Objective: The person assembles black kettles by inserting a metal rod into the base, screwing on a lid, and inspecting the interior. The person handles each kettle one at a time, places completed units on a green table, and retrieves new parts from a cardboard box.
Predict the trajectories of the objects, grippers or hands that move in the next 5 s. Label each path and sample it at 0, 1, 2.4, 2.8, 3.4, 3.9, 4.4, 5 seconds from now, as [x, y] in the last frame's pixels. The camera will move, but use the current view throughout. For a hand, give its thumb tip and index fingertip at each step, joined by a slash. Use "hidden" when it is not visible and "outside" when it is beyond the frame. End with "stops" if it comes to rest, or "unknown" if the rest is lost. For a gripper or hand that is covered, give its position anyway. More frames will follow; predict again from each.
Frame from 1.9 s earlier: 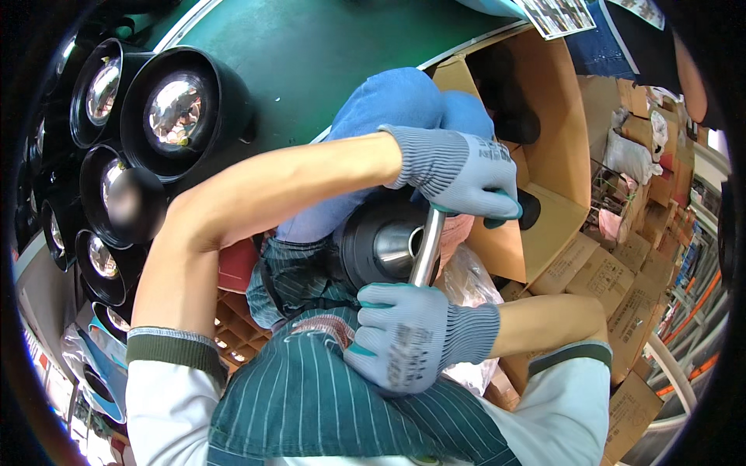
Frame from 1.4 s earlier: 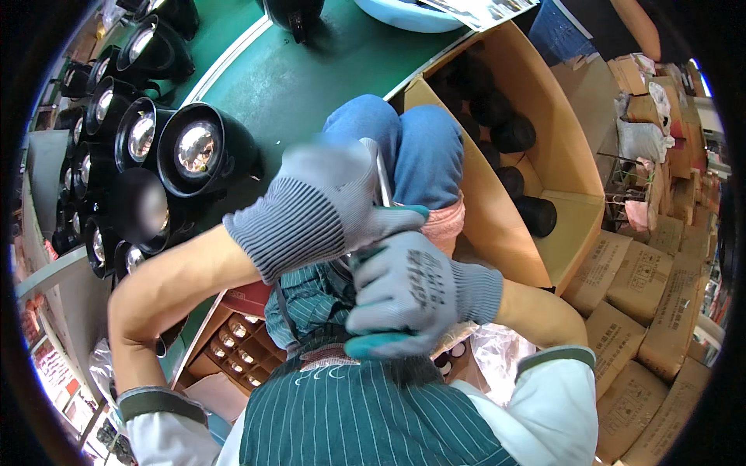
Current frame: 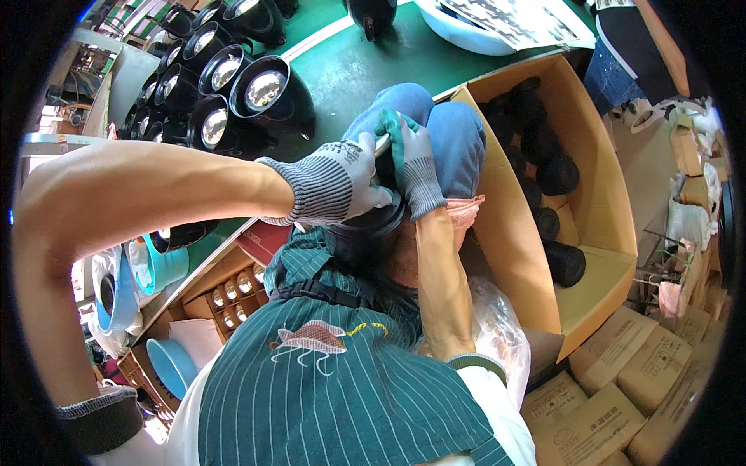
metal T-handle socket wrench: [382, 146] [382, 187] [351, 76] stops
black kettle with base: [366, 227] [356, 225] outside outside outside stops
black kettle shell: hidden hidden hidden outside outside outside [405, 166] [332, 149]
silver glass vacuum liner: hidden hidden hidden outside outside outside [318, 71] [337, 146]
left hand: [389, 197]/[361, 150] [337, 213]/[389, 164] outside outside outside [231, 40]/[251, 3] [349, 145]/[360, 120] [361, 140]/[369, 134]
right hand: [387, 110]/[376, 133] [427, 180]/[420, 180] [388, 13]/[367, 21] [374, 79]/[363, 90] [369, 93]/[364, 83] [304, 50]/outside [420, 237]/[477, 196] [496, 164]/[523, 165]

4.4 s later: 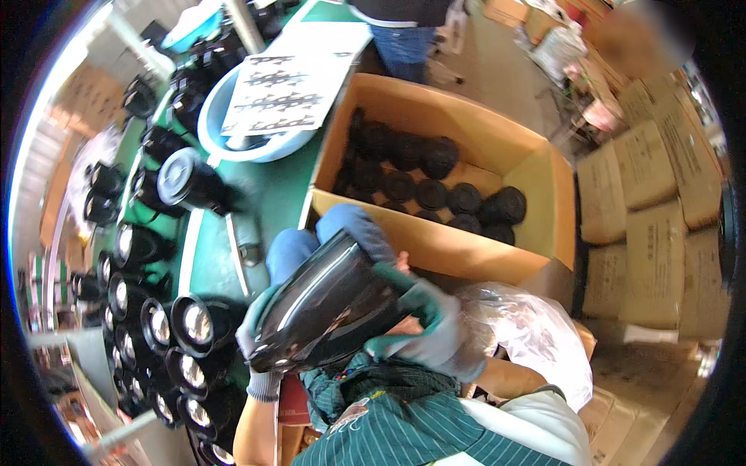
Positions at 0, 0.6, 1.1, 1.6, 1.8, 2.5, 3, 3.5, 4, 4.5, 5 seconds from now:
black kettle shell: [326, 305] [277, 326] [297, 322] [293, 321] [297, 338] [296, 337] [275, 342] [271, 333] [268, 322] [278, 327] [284, 319]
round black screw-on base lid: hidden hidden [392, 168] [327, 292] [334, 320] [348, 317] [322, 320] [314, 303] [312, 284] [345, 272] [338, 295]
silver glass vacuum liner: [220, 306] [277, 322] [297, 315] hidden hidden hidden hidden hidden hidden hidden hidden
left hand: [284, 315]/[273, 292] [287, 302]/[287, 288] [285, 301]/[288, 291] [298, 329]/[307, 316] [291, 339]/[302, 329] [264, 332]/[258, 314] [248, 338]/[240, 318] [248, 336]/[232, 313] [242, 325]/[239, 308] [227, 333]/[216, 311] [242, 324]/[253, 303]
right hand: [373, 351]/[382, 287] [386, 199]/[405, 176] [385, 186]/[404, 154] [367, 353]/[308, 249] [375, 379]/[312, 281] [363, 364]/[332, 259] [349, 376]/[300, 267] [338, 354]/[301, 268] [336, 350]/[316, 262] [355, 273]/[320, 263] [353, 323]/[339, 262]

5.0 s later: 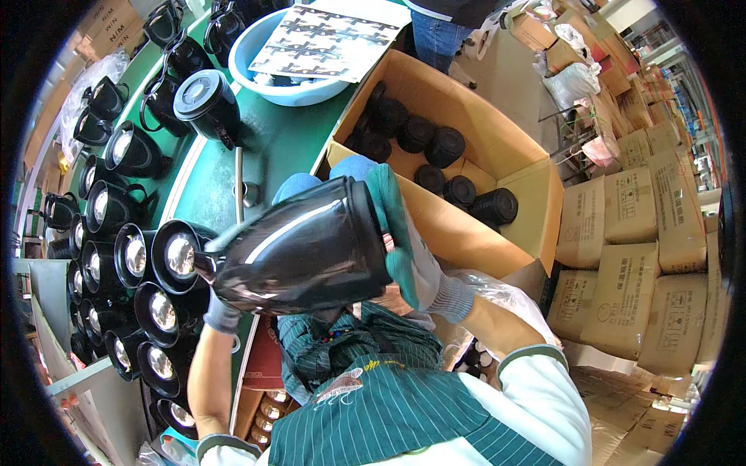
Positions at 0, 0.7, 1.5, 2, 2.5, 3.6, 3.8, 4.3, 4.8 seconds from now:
black kettle shell: [298, 250] [312, 261] [367, 234] [350, 290] [339, 289] [368, 281] [378, 287] [390, 310] [367, 300]
round black screw-on base lid: [371, 231] [395, 230] [364, 239] [345, 246] [334, 259] [360, 237] [380, 243] [392, 269] [365, 258]
left hand: [242, 253]/[257, 233] [256, 259]/[246, 229] [312, 304]/[311, 242] [322, 329]/[318, 306] [350, 297]/[331, 250] [356, 250]/[362, 235] [290, 236]/[330, 218] [295, 246]/[351, 233] [327, 230]/[351, 236]
right hand: [383, 261]/[377, 200] [391, 253]/[383, 215] [446, 162]/[385, 169] [372, 276]/[345, 227] [354, 257]/[339, 239] [378, 246]/[378, 243] [427, 224]/[404, 238] [451, 240]/[420, 264] [433, 281]/[396, 276]

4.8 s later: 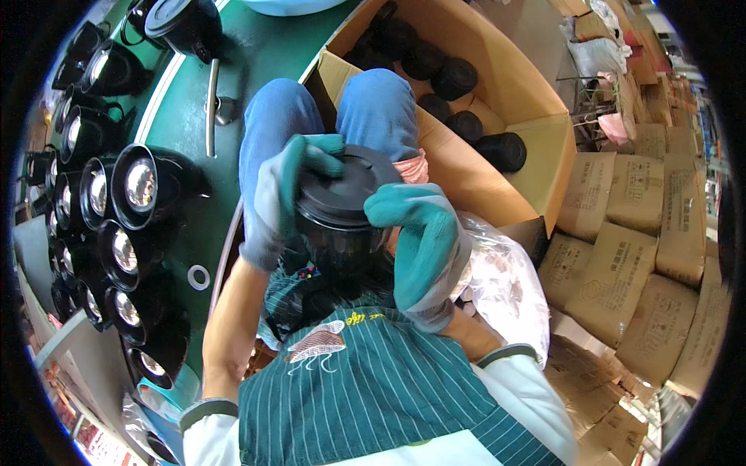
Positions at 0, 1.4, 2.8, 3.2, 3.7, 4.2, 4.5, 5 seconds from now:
black kettle shell: [345, 236] [297, 235] [322, 226] [331, 226] [279, 196] [278, 175] [294, 161] [296, 157]
round black screw-on base lid: [346, 182] [296, 180] [417, 234] [415, 175] [362, 203] [406, 167] [430, 142] [364, 128]
left hand: [300, 145]/[332, 155] [180, 157]/[232, 112] [246, 225]/[252, 183] [315, 338]/[302, 330] [184, 197]/[227, 172] [160, 225]/[169, 179] [190, 208]/[173, 164] [206, 173]/[270, 162]
right hand: [435, 222]/[385, 209] [450, 115]/[385, 93] [401, 331]/[418, 177] [395, 148]/[383, 111] [372, 315]/[366, 133] [395, 233]/[395, 144] [445, 201]/[436, 101] [360, 247]/[378, 73]

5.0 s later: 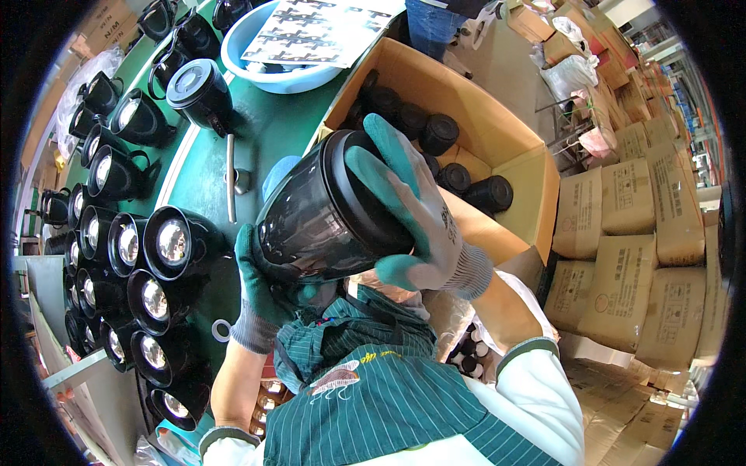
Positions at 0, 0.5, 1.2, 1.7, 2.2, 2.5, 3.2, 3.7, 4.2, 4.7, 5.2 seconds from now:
black kettle shell: [317, 219] [329, 240] [318, 230] [312, 245] [296, 262] [310, 272] [272, 237] [333, 271] [317, 265] stops
round black screw-on base lid: [368, 195] [325, 175] [389, 198] [375, 233] [396, 221] [375, 219] [330, 214] [329, 231] [315, 226] [313, 228] [319, 242]
left hand: [241, 231]/[291, 224] [300, 262]/[360, 270] [259, 282]/[266, 255] [228, 262]/[248, 225] [212, 301]/[194, 243] [305, 329]/[267, 283] [226, 255]/[229, 230] [241, 245]/[255, 230] [274, 218]/[256, 189] [243, 220]/[277, 187] [320, 288]/[324, 210]
right hand: [373, 279]/[375, 158] [341, 245]/[343, 159] [386, 269]/[376, 157] [379, 317]/[373, 184] [398, 244]/[377, 202] [384, 230]/[358, 222] [389, 275]/[385, 188] [346, 286]/[341, 211] [364, 206]/[326, 180] [370, 187]/[316, 183] [361, 203]/[337, 171]

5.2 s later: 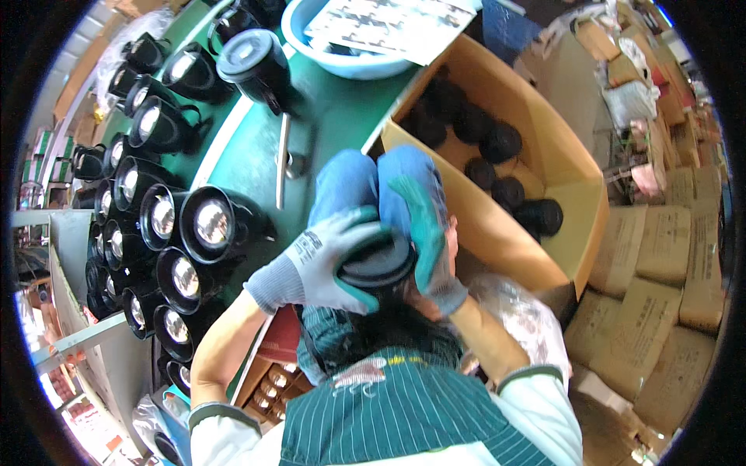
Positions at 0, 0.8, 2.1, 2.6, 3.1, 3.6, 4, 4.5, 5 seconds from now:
black kettle shell: [375, 285] [364, 285] [149, 210] [238, 451] [252, 449] outside outside outside hidden
round black screw-on base lid: [377, 256] [324, 118] stops
silver glass vacuum liner: hidden [359, 262] [478, 225] [365, 222] [332, 260] [276, 395] [297, 401] [308, 397] hidden
left hand: [369, 304]/[388, 223] [293, 120]/[313, 126] [104, 281]/[84, 269] outside/[245, 462] outside/[253, 461] [311, 421]/[233, 399] [299, 405]/[296, 401] [289, 397]/[299, 402] [278, 392]/[284, 394]
right hand: [432, 229]/[409, 182] [368, 319]/[349, 278] [513, 212]/[464, 194] [357, 234]/[349, 198] [324, 284]/[328, 224] [256, 345]/[253, 374] [265, 359]/[284, 374] [293, 301]/[284, 326] [294, 166]/[276, 178]

